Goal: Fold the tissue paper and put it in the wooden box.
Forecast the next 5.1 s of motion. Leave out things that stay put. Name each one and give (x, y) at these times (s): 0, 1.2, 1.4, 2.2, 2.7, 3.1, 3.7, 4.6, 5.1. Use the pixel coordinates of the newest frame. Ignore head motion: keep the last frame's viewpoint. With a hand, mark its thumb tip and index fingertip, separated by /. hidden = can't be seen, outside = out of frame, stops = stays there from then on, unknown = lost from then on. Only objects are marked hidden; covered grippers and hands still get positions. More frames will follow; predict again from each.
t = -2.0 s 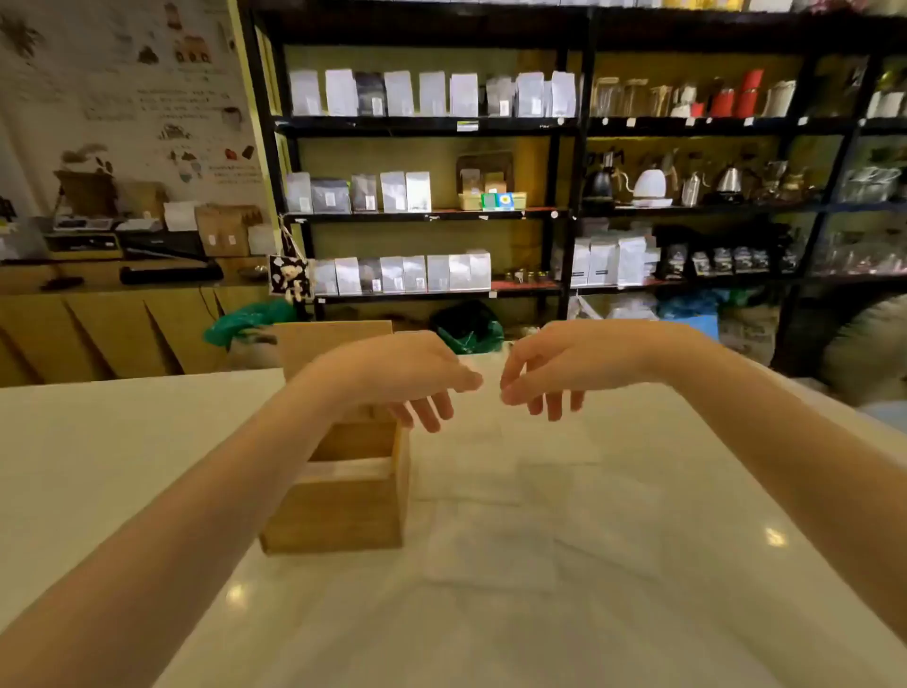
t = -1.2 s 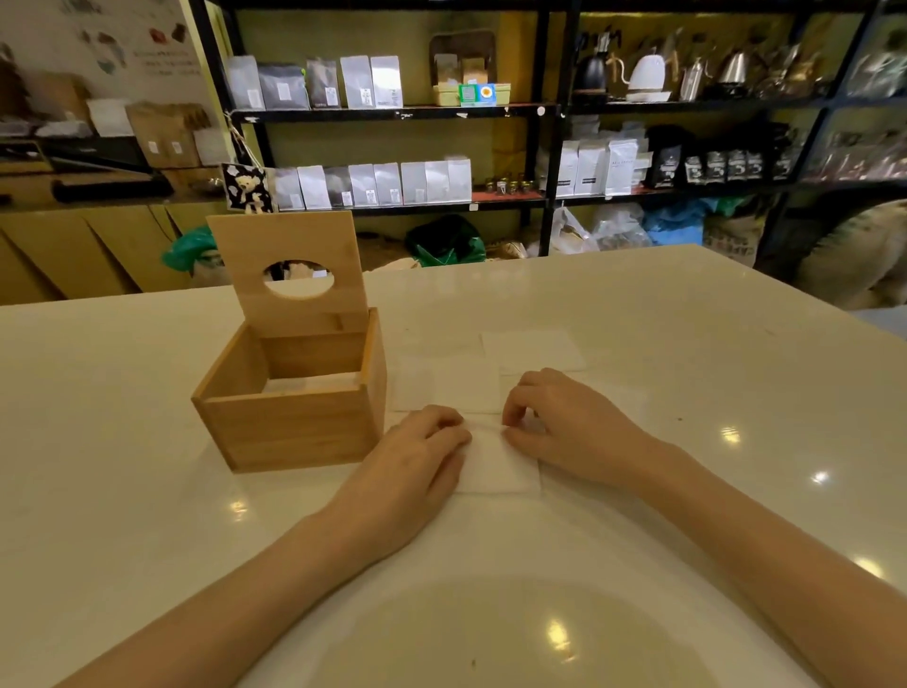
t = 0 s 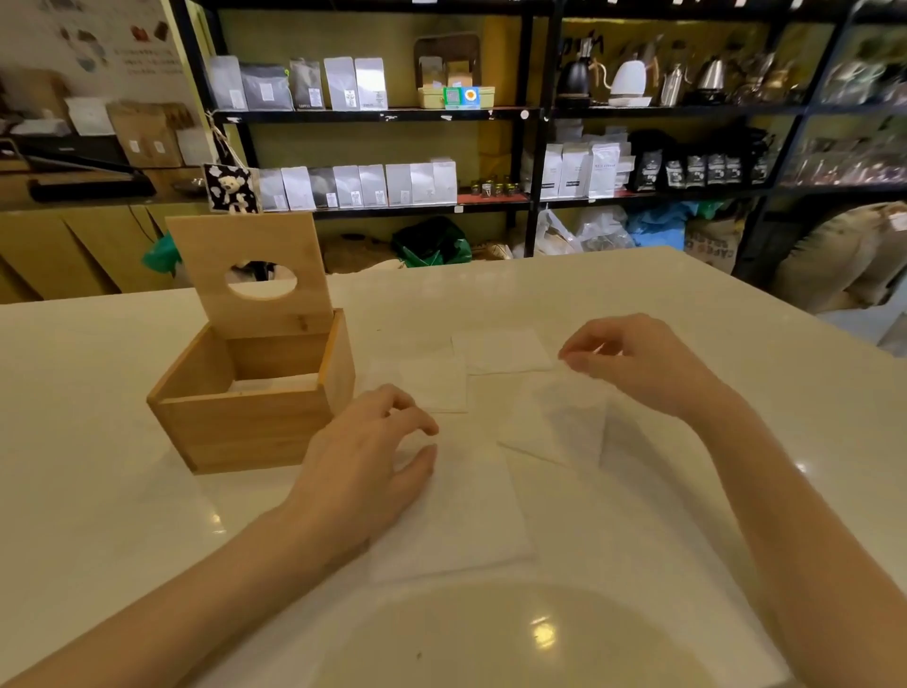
white tissue sheet: (556, 418) (548, 371) (544, 364) (451, 473) (459, 497) (449, 506) (448, 525) stops
white tissue sheet: (425, 382) (425, 382) (425, 382) (425, 382) (425, 382) (425, 382) (425, 382) (421, 375) (445, 333)
left hand: (440, 435)/(445, 418) (513, 389)/(499, 358) (529, 379)/(504, 342) (417, 467)/(425, 437) (401, 487)/(399, 504) (392, 495)/(391, 485) (426, 363)/(443, 343) (404, 357)/(402, 346) (419, 283)/(428, 292)
right hand: (567, 352)/(556, 356) (567, 325)/(571, 293) (533, 323)/(527, 293) (501, 436)/(491, 436) (498, 447)/(497, 441) (493, 456)/(497, 452) (475, 362)/(461, 352) (442, 355)/(434, 344) (494, 301)/(481, 298)

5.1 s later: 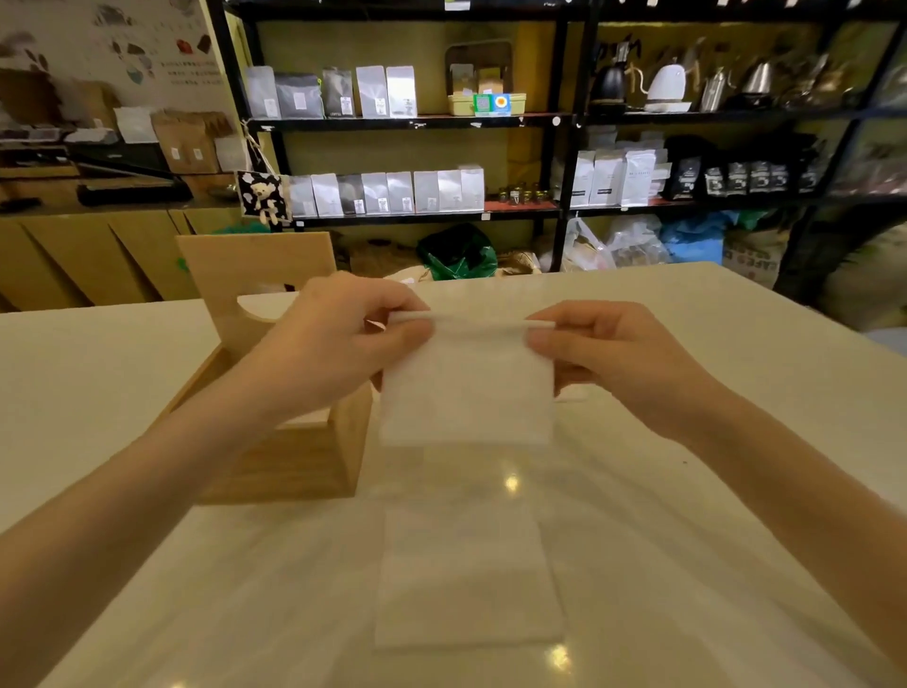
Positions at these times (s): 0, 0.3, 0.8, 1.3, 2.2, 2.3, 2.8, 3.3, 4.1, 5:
white tissue sheet: (468, 380) (475, 538) (471, 562) (475, 564) (456, 574) (456, 574) (456, 574) (456, 574) hidden hidden
white tissue sheet: (529, 380) (529, 380) (529, 380) (529, 380) (529, 380) (529, 380) (538, 383) (534, 398) (472, 565) (473, 587)
left hand: (440, 317)/(451, 328) (422, 472)/(435, 486) (411, 513)/(411, 519) (422, 510)/(417, 500) (514, 389)/(514, 355) (507, 392)/(507, 362) (526, 413)/(518, 385) (490, 365)/(494, 371) (416, 558)/(428, 539) (434, 578)/(442, 479)
right hand: (524, 337)/(510, 334) (531, 480)/(507, 478) (519, 511)/(517, 508) (528, 510)/(529, 520) (571, 399)/(550, 369) (567, 397)/(550, 381) (576, 382)/(567, 392) (586, 334)/(562, 364) (508, 526)/(505, 514) (512, 541)/(484, 503)

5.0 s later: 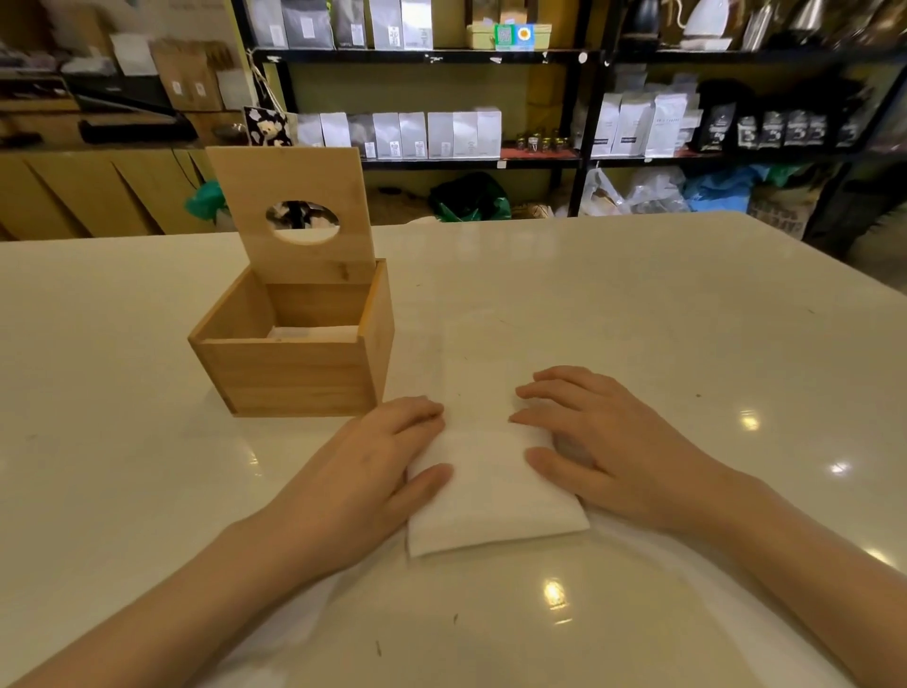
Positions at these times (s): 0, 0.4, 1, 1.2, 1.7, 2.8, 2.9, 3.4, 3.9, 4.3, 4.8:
white tissue sheet: (493, 489) (494, 488) (435, 434) (366, 370) (304, 320) (327, 341) (328, 343) (307, 338) (310, 342) (309, 337) (301, 332)
left hand: (462, 471)/(465, 396) (458, 458)/(456, 432) (401, 398)/(410, 391) (318, 318)/(317, 315) (253, 272)/(242, 273) (282, 321)/(275, 316) (280, 324)/(272, 319) (277, 264)/(277, 330) (289, 269)/(270, 342) (286, 291)/(271, 347) (297, 319)/(244, 239)
right hand: (531, 450)/(503, 421) (528, 450)/(517, 438) (497, 397)/(488, 395) (429, 339)/(427, 325) (348, 280)/(354, 278) (371, 290)/(367, 290) (367, 296)/(365, 295) (336, 268)/(336, 304) (328, 261)/(345, 329) (331, 307)/(365, 350) (332, 309)/(352, 248)

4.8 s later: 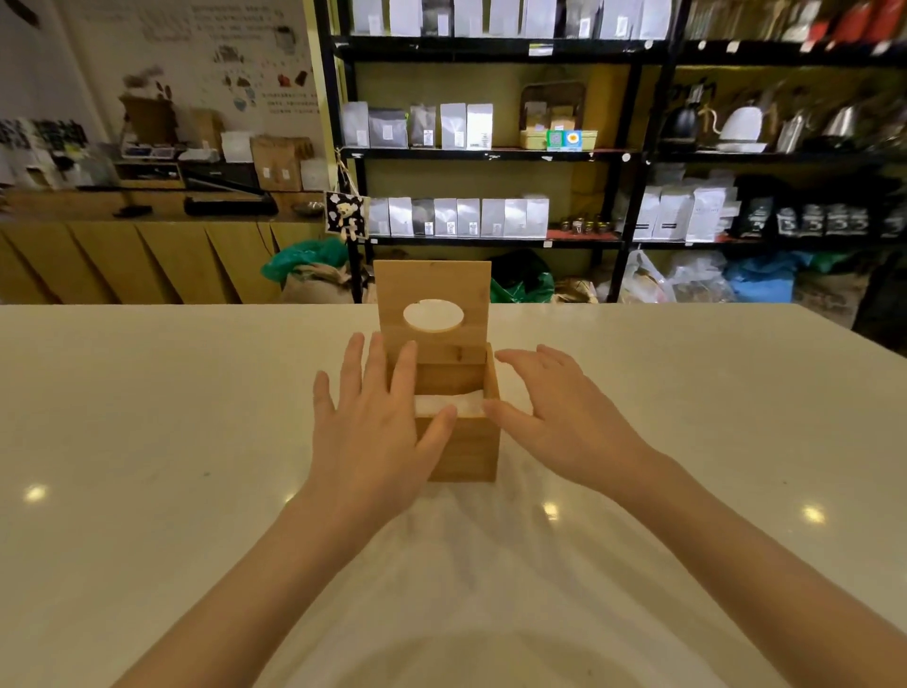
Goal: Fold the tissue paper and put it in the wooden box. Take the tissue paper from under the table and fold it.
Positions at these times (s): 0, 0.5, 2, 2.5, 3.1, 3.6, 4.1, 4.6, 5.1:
stack of white tissues: hidden hidden outside outside outside outside outside (477, 625) (460, 575)
stack of white tissues: hidden hidden outside outside outside outside outside outside (672, 599)
left hand: (452, 394)/(409, 328) (640, 434)/(602, 258) outside/(513, 679) unknown
right hand: (481, 388)/(488, 338) (618, 404)/(636, 256) outside/(575, 669) outside/(556, 642) outside/(578, 666) outside outside (715, 590)/(708, 608) (634, 547)/(612, 517)

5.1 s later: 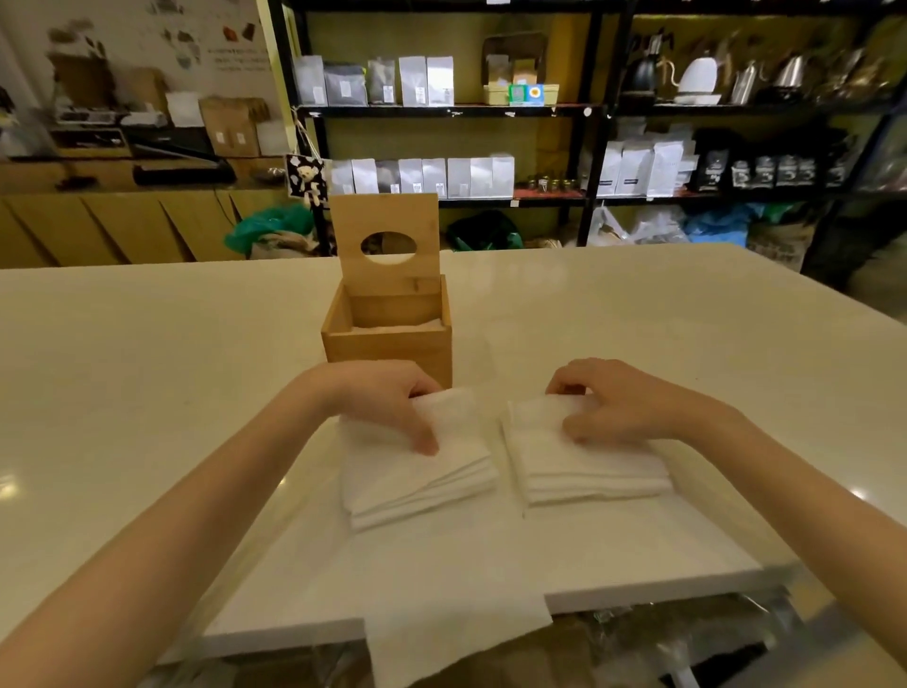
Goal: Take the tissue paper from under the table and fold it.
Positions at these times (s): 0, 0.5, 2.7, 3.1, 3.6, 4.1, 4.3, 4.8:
stack of white tissues: (418, 458) (422, 455) (421, 426) (413, 450) (419, 451) (418, 467) stops
left hand: (446, 445)/(448, 429) (445, 433)/(445, 379) (320, 354)/(406, 384) (371, 377)/(432, 380) (396, 434)/(429, 399) (389, 407)/(404, 382) (407, 430)/(425, 379) (591, 498)/(596, 399)
right hand: (562, 427)/(548, 409) (442, 409)/(422, 369) (410, 394)/(385, 394) (398, 424)/(391, 419) (409, 438)/(403, 421) (459, 402)/(439, 370) (478, 413)/(454, 378) (612, 516)/(572, 403)

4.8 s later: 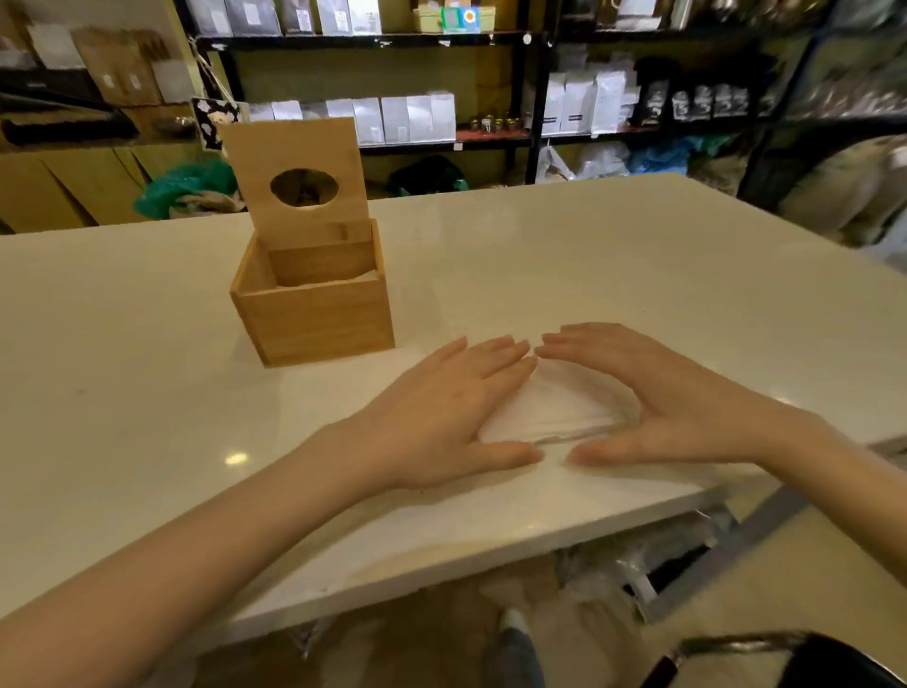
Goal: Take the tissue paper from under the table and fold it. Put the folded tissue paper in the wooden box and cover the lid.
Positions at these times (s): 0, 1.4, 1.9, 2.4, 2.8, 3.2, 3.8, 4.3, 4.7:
stack of white tissues: (356, 433) (356, 433) (356, 433) (356, 433) (356, 433) (356, 433) (363, 485) (363, 479) (311, 333)
stack of white tissues: (557, 401) (527, 338) (355, 289) (349, 379) (350, 405) (359, 404) (368, 413) (364, 402) (320, 280)
left hand: (550, 443)/(551, 339) (507, 348)/(530, 301) (332, 284)/(370, 236) (323, 420)/(350, 377) (344, 499)/(374, 406) (310, 386)/(318, 349) (339, 434)/(344, 406) (333, 414)/(350, 366) (254, 299)/(284, 293)
right hand: (572, 459)/(526, 346) (559, 317)/(536, 309) (407, 264)/(379, 252) (413, 388)/(391, 372) (392, 455)/(387, 430) (414, 360)/(404, 316) (397, 416)/(398, 399) (397, 388)/(377, 361) (374, 260)/(360, 255)

